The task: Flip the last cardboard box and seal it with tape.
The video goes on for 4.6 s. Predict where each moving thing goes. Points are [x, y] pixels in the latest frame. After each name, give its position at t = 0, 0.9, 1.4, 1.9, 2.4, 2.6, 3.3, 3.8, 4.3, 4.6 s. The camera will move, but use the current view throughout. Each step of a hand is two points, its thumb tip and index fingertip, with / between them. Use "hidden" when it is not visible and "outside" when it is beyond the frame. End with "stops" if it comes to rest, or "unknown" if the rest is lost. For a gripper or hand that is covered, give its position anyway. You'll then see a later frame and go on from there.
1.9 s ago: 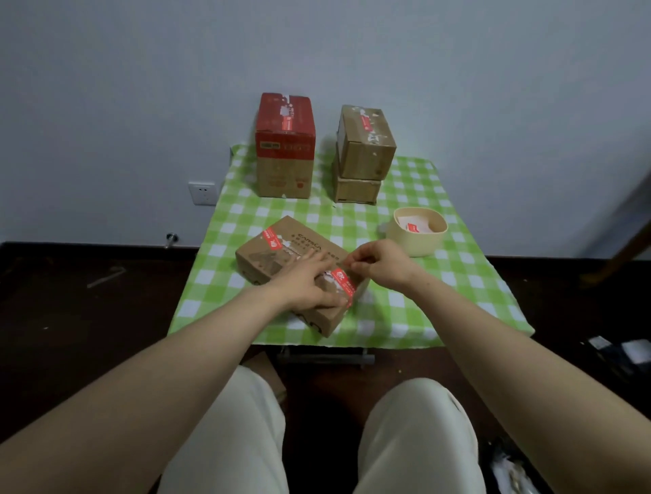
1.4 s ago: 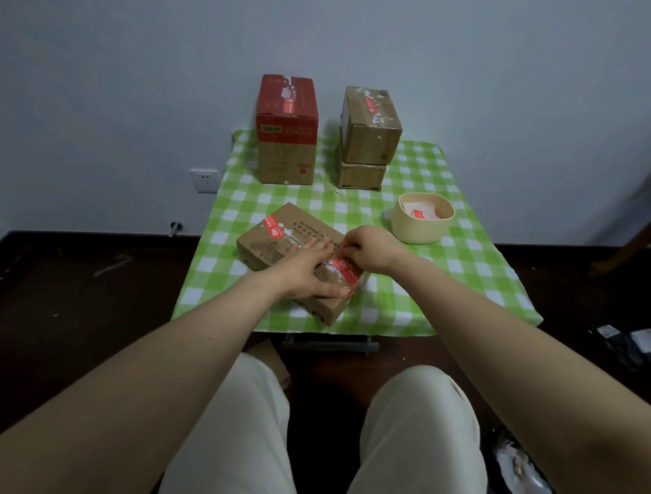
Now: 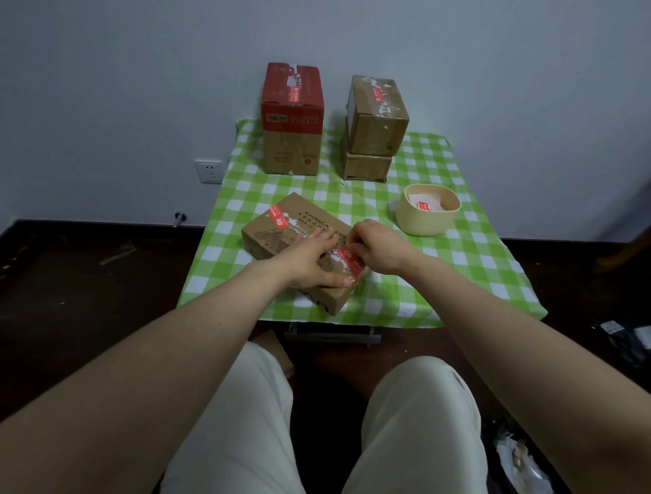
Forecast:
flat brown Carslan cardboard box: [304, 250] [306, 249] [304, 248] [304, 249] [308, 248] [309, 249] [317, 249] [322, 249] stops
red sealing tape strip: [350, 261] [357, 258] [361, 259] [360, 273] [371, 277] [372, 279] [395, 216] [376, 204] [374, 228] [366, 232]
red sealing tape strip: [278, 217] [278, 217] [278, 217] [278, 217] [278, 217] [278, 217] [279, 216] [289, 243] [273, 238] [273, 238]
left hand: [352, 281]/[340, 230] [352, 289]/[338, 231] [351, 292]/[338, 232] [351, 292]/[338, 232] [351, 293]/[339, 232] [352, 293]/[340, 232] [287, 222]/[258, 200] [287, 225]/[260, 205] [360, 228]/[355, 212] [353, 231]/[361, 225]
right hand: [351, 243]/[350, 243] [361, 241]/[362, 243] [366, 270]/[370, 246] [364, 267]/[360, 256] [378, 280]/[371, 273] [379, 282]/[374, 276] [356, 289]/[402, 218] [375, 230]/[384, 206] [381, 237]/[375, 236] [374, 237]/[377, 238]

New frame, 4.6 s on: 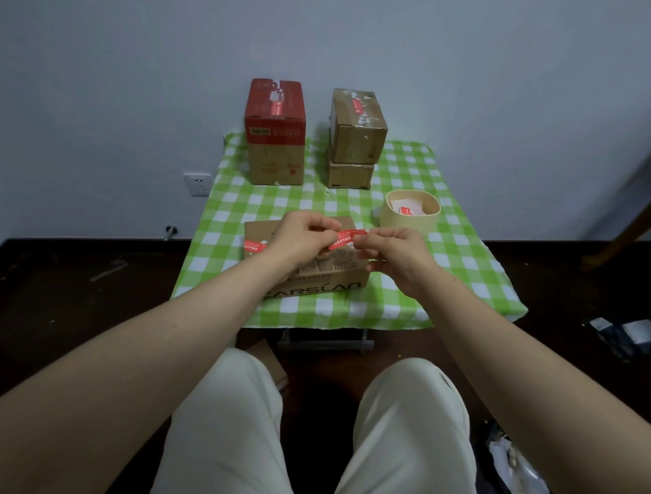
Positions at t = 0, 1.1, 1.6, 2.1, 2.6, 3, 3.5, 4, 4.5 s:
red sealing tape strip: [346, 237] [347, 242] [365, 229] [372, 206] [380, 202] [378, 200] [376, 201] [391, 123] [373, 120]
left hand: [333, 237]/[341, 231] [342, 240]/[340, 240] [356, 227]/[353, 232] [366, 202]/[363, 209] [373, 197]/[368, 205] [371, 197]/[370, 202] [371, 198]/[367, 205] [400, 193]/[386, 126] [401, 185]/[368, 116]
right hand: [353, 242]/[356, 242] [356, 231]/[361, 239] [378, 218]/[381, 230] [415, 194]/[410, 194] [415, 194]/[425, 198] [411, 198]/[415, 196] [410, 182]/[415, 193] [405, 191]/[391, 191] [400, 190]/[391, 190]

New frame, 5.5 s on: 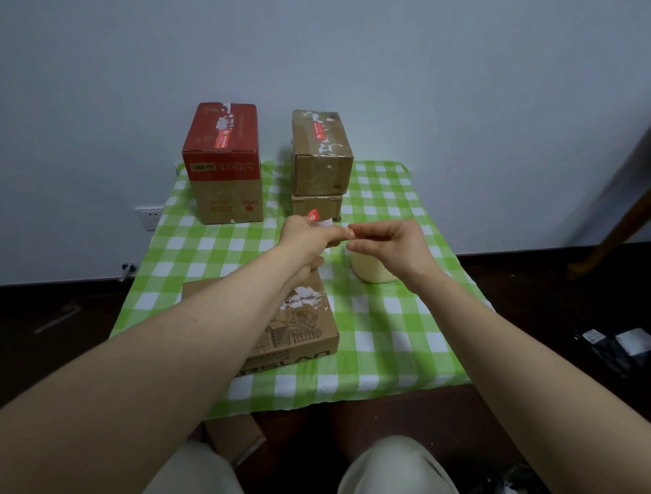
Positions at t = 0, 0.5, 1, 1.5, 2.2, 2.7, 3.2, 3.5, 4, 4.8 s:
red sealing tape strip: [315, 217] [306, 212] [311, 210] [312, 213] [328, 215] [315, 245] [299, 265] [291, 286] [296, 300] [295, 302]
left hand: [357, 234]/[329, 226] [369, 238]/[318, 220] [358, 232]/[316, 208] [347, 244]/[320, 223] [336, 238]/[337, 229] [304, 235]/[323, 250] [290, 283]/[298, 264] [274, 296]/[277, 284] [285, 295]/[275, 285] [283, 298]/[272, 289]
right hand: [347, 247]/[348, 228] [359, 225]/[357, 237] [380, 227]/[375, 234] [389, 224]/[388, 240] [379, 215]/[387, 238] [316, 235]/[332, 222] [318, 257]/[316, 250] [313, 285]/[311, 277] [319, 298]/[329, 279] [314, 297]/[326, 271]

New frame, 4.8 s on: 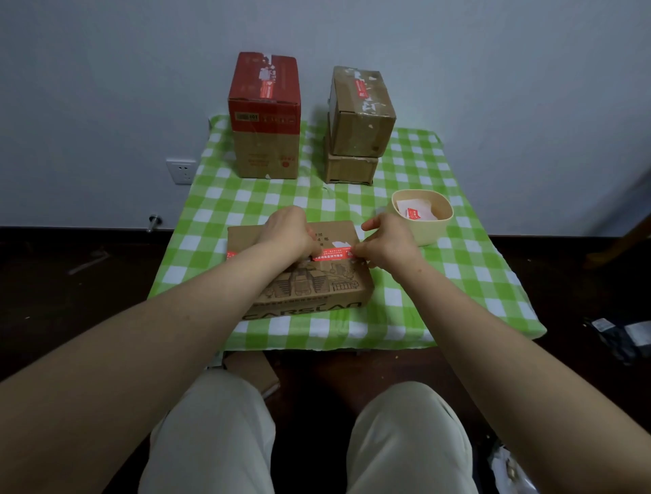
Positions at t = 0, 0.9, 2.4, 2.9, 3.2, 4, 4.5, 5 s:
flat brown Carslan cardboard box: [300, 270] [300, 270] [297, 264] [317, 266] [318, 268] [324, 268] stops
red sealing tape strip: [334, 254] [333, 254] [333, 253] [349, 250] [362, 249] stops
red sealing tape strip: [232, 256] [232, 256] [232, 256] [263, 276] stops
left hand: [322, 249]/[312, 240] [338, 299]/[331, 236] [313, 285]/[301, 225] [270, 277]/[275, 259] [271, 281]/[254, 238] [298, 309]/[260, 225] stops
right hand: [351, 250]/[363, 228] [354, 302]/[341, 240] [363, 289]/[357, 238] [375, 260]/[375, 233] [300, 257]/[293, 253] [293, 258]/[293, 261] [286, 262]/[290, 270] [290, 258]/[295, 265]

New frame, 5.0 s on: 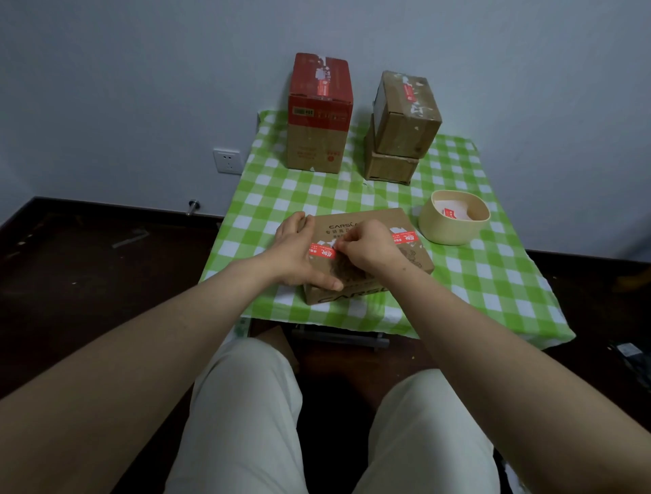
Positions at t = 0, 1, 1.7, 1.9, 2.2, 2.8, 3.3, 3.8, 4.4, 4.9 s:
flat brown Carslan cardboard box: [364, 255] [365, 254] [366, 251] [375, 244] [375, 189] [399, 196] [414, 205] [414, 206] [411, 207] [402, 203]
red sealing tape strip: [404, 237] [404, 237] [404, 237] [420, 234] [406, 219] hidden hidden hidden hidden [396, 237]
red sealing tape strip: [322, 252] [322, 252] [322, 252] [339, 228] [383, 168] [450, 176] [470, 188] [474, 189] [471, 183] [466, 174]
left hand: [342, 284]/[310, 209] [342, 284]/[309, 210] [343, 265]/[327, 250] [352, 252]/[318, 219] [378, 212]/[330, 146] [422, 207]/[404, 136] [433, 213]/[429, 143] [435, 212]/[431, 145] [437, 207]/[429, 146] [428, 200]/[417, 139]
right hand: [338, 240]/[340, 248] [340, 242]/[342, 247] [352, 243]/[352, 224] [359, 229]/[360, 215] [413, 178]/[412, 162] [456, 159]/[439, 164] [482, 172]/[460, 181] [482, 171]/[462, 181] [467, 170]/[460, 169] [466, 166]/[461, 166]

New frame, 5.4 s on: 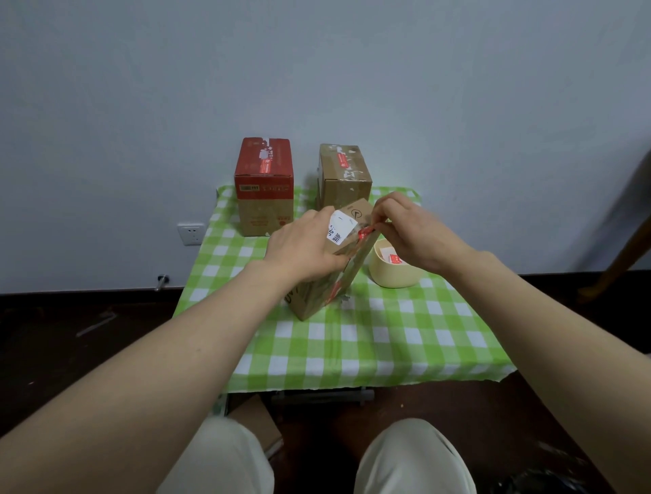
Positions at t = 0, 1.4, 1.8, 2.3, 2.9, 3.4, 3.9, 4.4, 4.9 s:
flat brown Carslan cardboard box: [332, 261] [329, 260] [327, 259] [327, 258] [330, 316] [318, 322] [316, 321] stops
red sealing tape strip: [334, 291] [333, 291] [333, 291] [332, 290] [368, 331] [356, 327] [355, 327] [354, 325] [351, 322]
red sealing tape strip: [365, 232] [360, 232] [358, 231] [362, 237] [306, 262] [284, 277] [284, 280] [287, 279] [289, 279]
left hand: [348, 253]/[333, 201] [344, 251]/[330, 202] [342, 248]/[326, 199] [339, 247]/[326, 201] [309, 274]/[297, 284] [281, 290]/[280, 301] [278, 290]/[276, 300] stops
right hand: [379, 221]/[376, 219] [368, 230]/[363, 227] [364, 234]/[359, 231] [369, 238]/[364, 232] [307, 234]/[297, 234] [287, 255]/[281, 255] [292, 257]/[284, 257] [294, 256]/[287, 257] [297, 255]/[291, 255]

